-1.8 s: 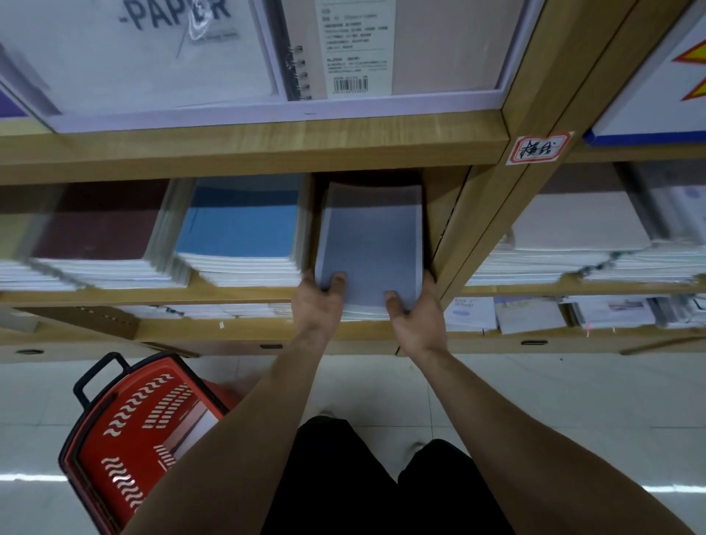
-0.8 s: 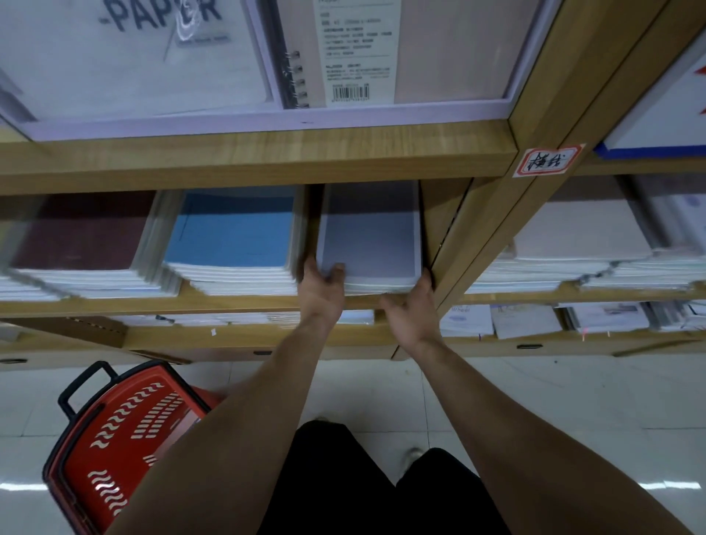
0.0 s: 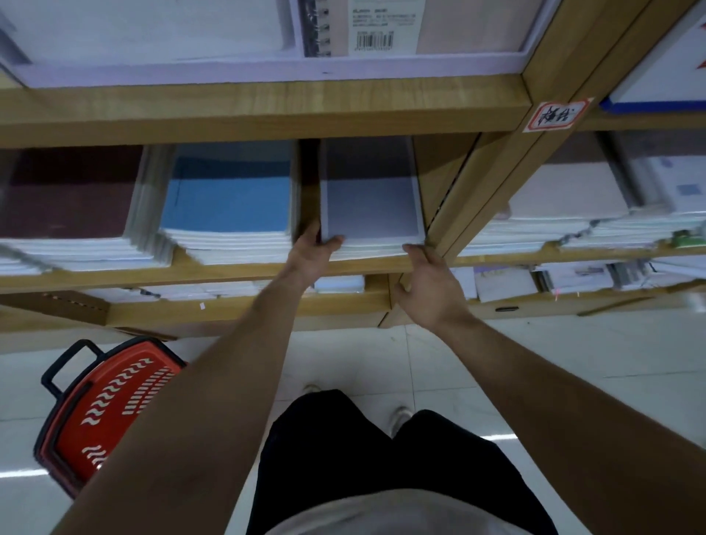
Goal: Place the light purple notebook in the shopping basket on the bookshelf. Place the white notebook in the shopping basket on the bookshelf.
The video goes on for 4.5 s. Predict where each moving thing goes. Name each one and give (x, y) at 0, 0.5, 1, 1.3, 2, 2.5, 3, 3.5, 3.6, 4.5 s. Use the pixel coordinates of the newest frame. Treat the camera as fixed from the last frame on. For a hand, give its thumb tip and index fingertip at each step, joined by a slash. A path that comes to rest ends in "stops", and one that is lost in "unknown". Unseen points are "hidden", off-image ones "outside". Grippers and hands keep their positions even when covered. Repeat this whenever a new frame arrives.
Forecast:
left hand: (343, 238)/(333, 223) (329, 265)/(319, 254) (322, 252)/(318, 247) (328, 258)/(320, 246) (285, 384)/(267, 370) outside (111, 496)/(99, 500) (186, 445)/(174, 453) (192, 440)/(181, 451) (188, 435)/(179, 448)
right hand: (395, 283)/(406, 244) (360, 246)/(366, 212) (360, 246)/(364, 215) (354, 246)/(353, 210) (341, 330)/(347, 296) (189, 444)/(202, 405) (143, 450)/(152, 424) (198, 425)/(207, 399) (200, 424)/(213, 397) (192, 422)/(215, 391)

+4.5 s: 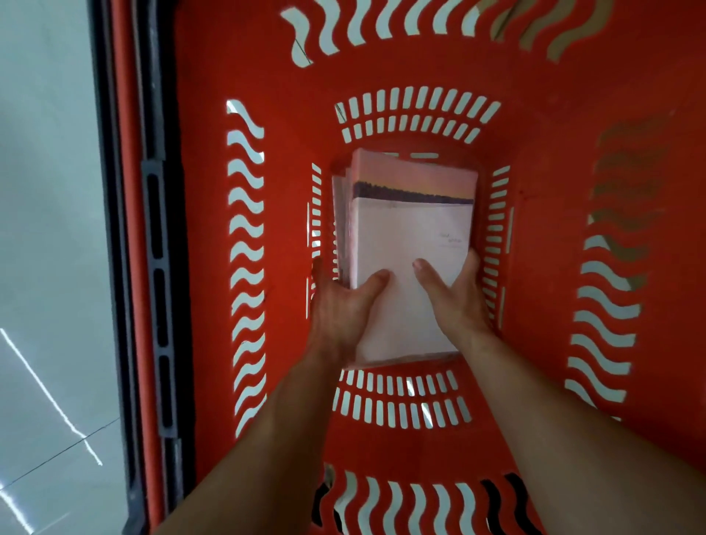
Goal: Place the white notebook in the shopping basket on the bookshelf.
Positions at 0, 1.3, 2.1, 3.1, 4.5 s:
white notebook stack with pink band: (408, 259) (77, 344) hidden hidden hidden
left hand: (388, 272)/(344, 257) outside unknown
right hand: (414, 258)/(471, 240) (142, 353)/(227, 302) unknown

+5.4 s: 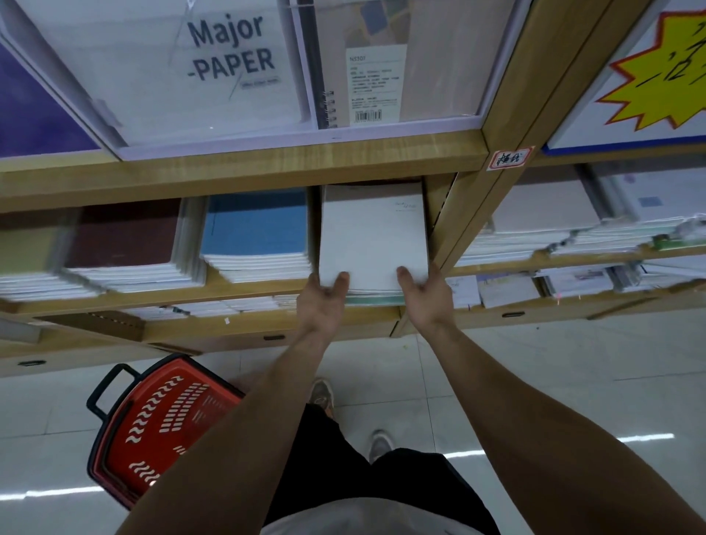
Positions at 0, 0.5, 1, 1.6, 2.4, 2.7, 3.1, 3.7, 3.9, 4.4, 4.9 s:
white notebook stack with pink band: (373, 237) (371, 223) (374, 213) (371, 204) (368, 200) (368, 197) (369, 199) (369, 198) (367, 200) (371, 200) (374, 201)
left hand: (347, 272)/(334, 271) (344, 251)/(327, 253) (358, 267)/(342, 247) (351, 262)/(325, 239) (354, 257)/(334, 235) (349, 255)/(333, 233) (347, 253)/(330, 233) (346, 239)/(329, 219) (343, 242)/(325, 216) (347, 240)/(334, 211) (349, 262)/(332, 244)
right hand: (402, 266)/(413, 258) (406, 265)/(417, 252) (368, 265)/(379, 221) (369, 261)/(375, 209) (370, 252)/(372, 205) (366, 244)/(371, 206) (365, 245)/(371, 208) (363, 241)/(372, 207) (363, 244)/(372, 206) (369, 235)/(377, 204) (358, 253)/(364, 209)

